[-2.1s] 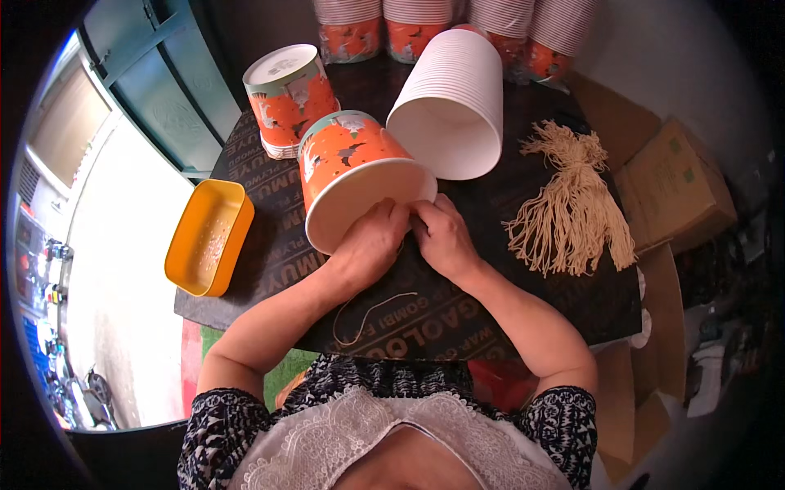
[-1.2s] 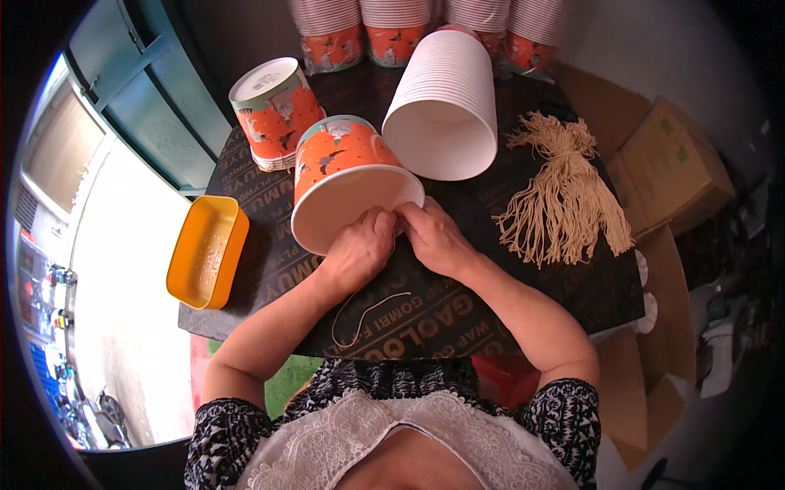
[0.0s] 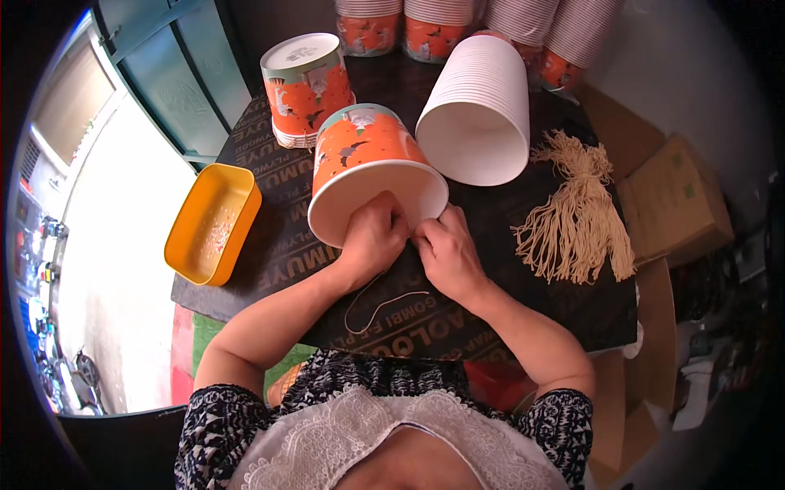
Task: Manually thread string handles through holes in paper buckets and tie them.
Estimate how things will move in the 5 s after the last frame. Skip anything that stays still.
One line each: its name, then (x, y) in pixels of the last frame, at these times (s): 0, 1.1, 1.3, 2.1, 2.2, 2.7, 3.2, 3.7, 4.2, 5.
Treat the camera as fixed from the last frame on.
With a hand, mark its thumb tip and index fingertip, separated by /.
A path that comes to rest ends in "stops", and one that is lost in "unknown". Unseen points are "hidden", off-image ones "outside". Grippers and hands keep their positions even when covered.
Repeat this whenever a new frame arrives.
single beige string: (353, 332) (354, 317) (354, 317) (380, 300) (416, 284) (425, 240) (448, 214) (486, 219) (489, 220) (494, 224)
left hand: (401, 219)/(399, 219) (413, 221)/(413, 228) (413, 220)/(410, 227) (406, 216)/(402, 227) stops
right hand: (418, 236)/(422, 231) (429, 234)/(428, 230) (429, 234)/(428, 229) (403, 286)/(423, 284) (442, 248)/(449, 255) (429, 247)/(441, 243) (453, 217)/(462, 217) (438, 239)/(449, 237) (425, 237)/(428, 235) (433, 226)/(442, 224)

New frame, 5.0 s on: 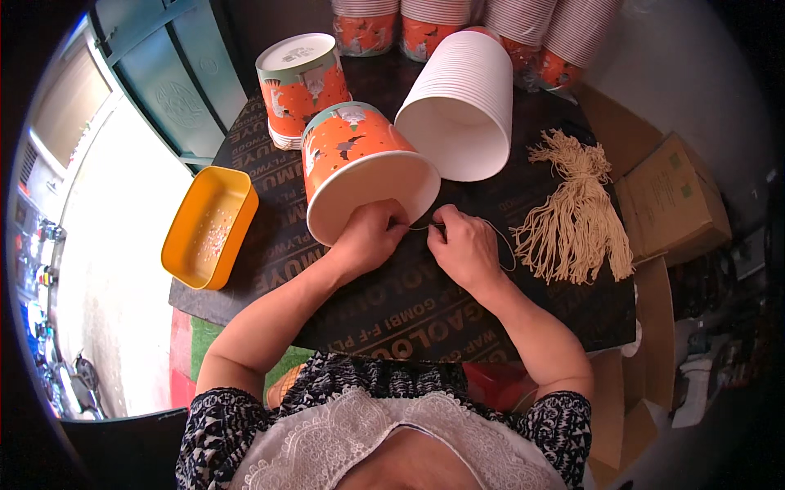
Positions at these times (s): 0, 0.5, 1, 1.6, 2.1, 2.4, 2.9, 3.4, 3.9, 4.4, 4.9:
single beige string: (493, 225) (438, 228) (496, 224) (495, 226) (493, 237) (494, 238) (495, 249) stops
right hand: (431, 227)/(440, 226) (451, 233)/(457, 233) (418, 237)/(424, 222) (425, 232)/(422, 218) (418, 237)/(423, 207) (421, 234)/(422, 209) (411, 233)/(417, 222) (413, 227)/(415, 223) (417, 225)/(420, 223) (417, 227)/(422, 227) (417, 226)/(423, 219)

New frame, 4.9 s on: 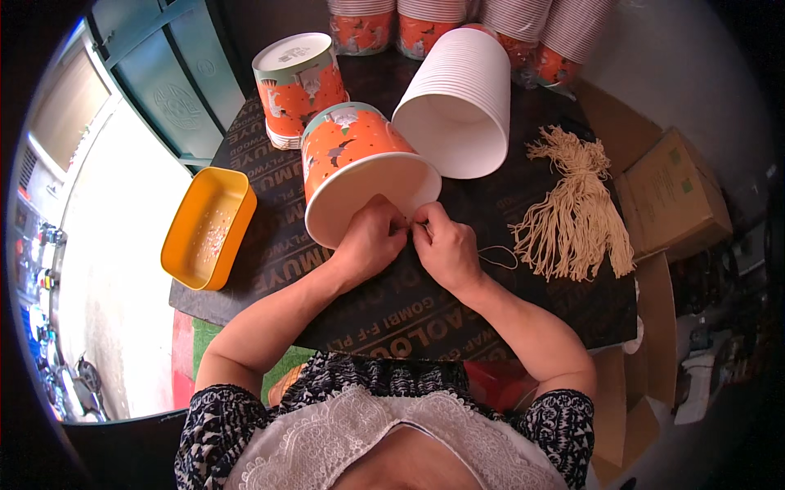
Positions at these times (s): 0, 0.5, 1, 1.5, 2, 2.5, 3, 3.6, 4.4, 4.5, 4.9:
left hand: (401, 232)/(398, 228) (401, 231)/(401, 228) (402, 231)/(398, 226) (399, 228)/(398, 224) (399, 224)/(394, 226) (398, 224)/(399, 224) (400, 231)/(401, 225) (395, 227)/(396, 225) (389, 224)/(390, 225) stops
right hand: (415, 225)/(421, 218) (416, 224)/(418, 221) (413, 229)/(415, 223) (415, 228)/(415, 224) (415, 226)/(416, 222) (414, 224)/(414, 220) (414, 224)/(414, 220) (420, 223)/(421, 217) (434, 231)/(425, 229) (434, 231)/(424, 230) (426, 238)/(422, 238)

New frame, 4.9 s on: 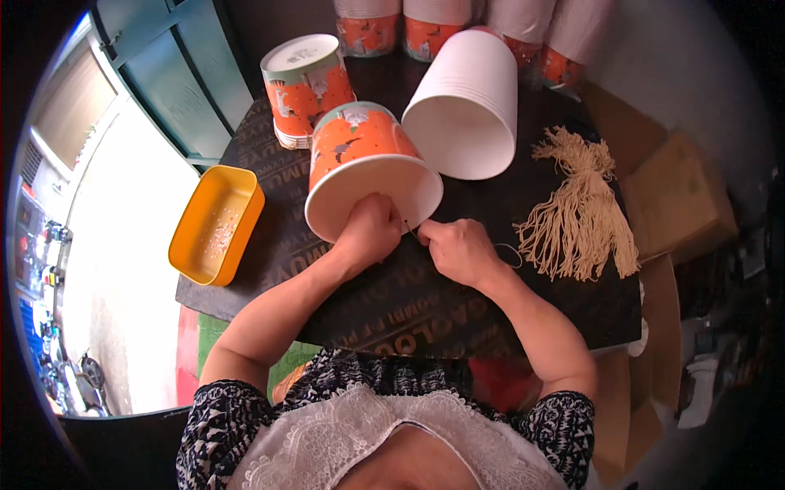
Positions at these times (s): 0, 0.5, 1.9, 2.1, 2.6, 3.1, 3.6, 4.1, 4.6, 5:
orange printed paper bucket: (370, 170) (371, 166) (288, 162) (277, 162) (296, 181) (307, 193) (299, 197) (282, 200) (319, 202) (334, 204)
single beige string: (503, 245) (504, 250) (340, 236) (350, 272) (344, 296) (347, 304) (338, 305) (326, 302) (344, 300) (334, 297)
left hand: (393, 220)/(393, 227) (404, 254)/(399, 240) (305, 211)/(332, 202) (309, 215)/(338, 210) (324, 240)/(348, 245) (330, 247)/(353, 253) (321, 249)/(342, 257) (305, 248)/(326, 252) (337, 258)/(364, 263) (342, 257)/(352, 290)
right hand: (431, 238)/(427, 237) (422, 205)/(433, 209) (397, 304)/(395, 295) (406, 301)/(400, 300) (478, 260)/(464, 268) (466, 257)/(455, 252) (483, 260)/(478, 245) (476, 262)/(472, 251) (425, 289)/(434, 247) (396, 298)/(410, 253)

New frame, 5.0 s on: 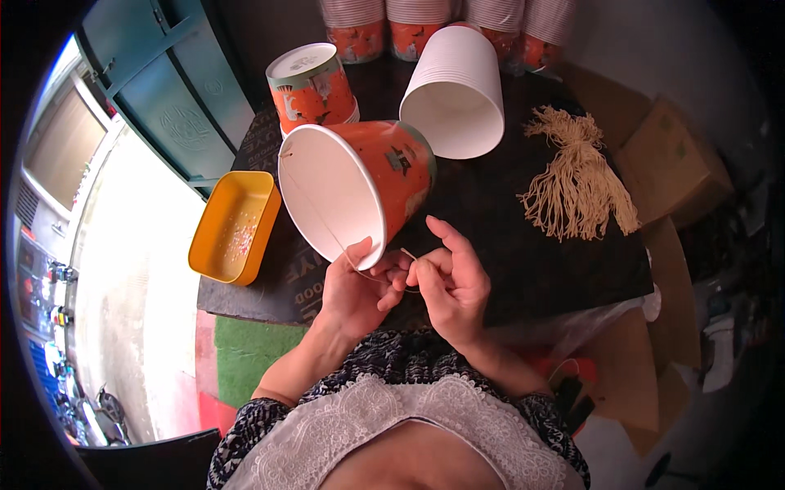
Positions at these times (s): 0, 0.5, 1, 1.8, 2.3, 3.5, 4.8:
orange printed paper bucket: (353, 187) (354, 188) (354, 187) (348, 192) (365, 186) (368, 170) (365, 171)
single beige string: (362, 272) (356, 269) (356, 269) (357, 256) (368, 252) (404, 264) (416, 225)
left hand: (365, 236)/(378, 266) (360, 233)/(388, 249) (359, 233)/(381, 257) (365, 238)/(386, 259) (383, 242)/(395, 266) (406, 211)/(404, 215) (400, 209)/(401, 207)
right hand: (421, 264)/(429, 218) (410, 267)/(412, 225) (406, 268)/(406, 227) (409, 258)/(423, 210) (416, 235)/(434, 193) (418, 205)/(417, 187) (419, 232)/(422, 216)

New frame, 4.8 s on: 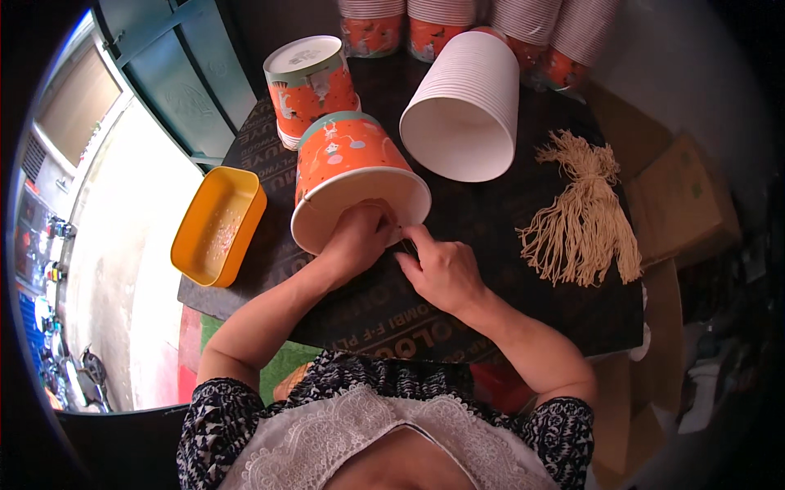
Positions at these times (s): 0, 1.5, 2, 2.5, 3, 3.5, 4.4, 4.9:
orange printed paper bucket: (357, 181) (364, 182) (368, 183) (371, 176) stops
single beige string: (404, 246) (348, 295) (369, 288) (371, 281) (370, 281) (379, 275) (379, 251) (386, 262)
left hand: (389, 228)/(390, 225) (400, 230)/(391, 229) (398, 231)/(391, 228) (396, 232)/(392, 230) (407, 226)/(402, 231) (407, 235)/(407, 234) (408, 231)/(406, 231) (403, 236)/(402, 234)
right hand: (405, 256)/(410, 239) (414, 257)/(420, 251) (428, 234)/(422, 219) (429, 226)/(419, 214) (426, 229)/(420, 223) (414, 246)/(408, 236) (412, 250)/(405, 240) (427, 226)/(422, 214)

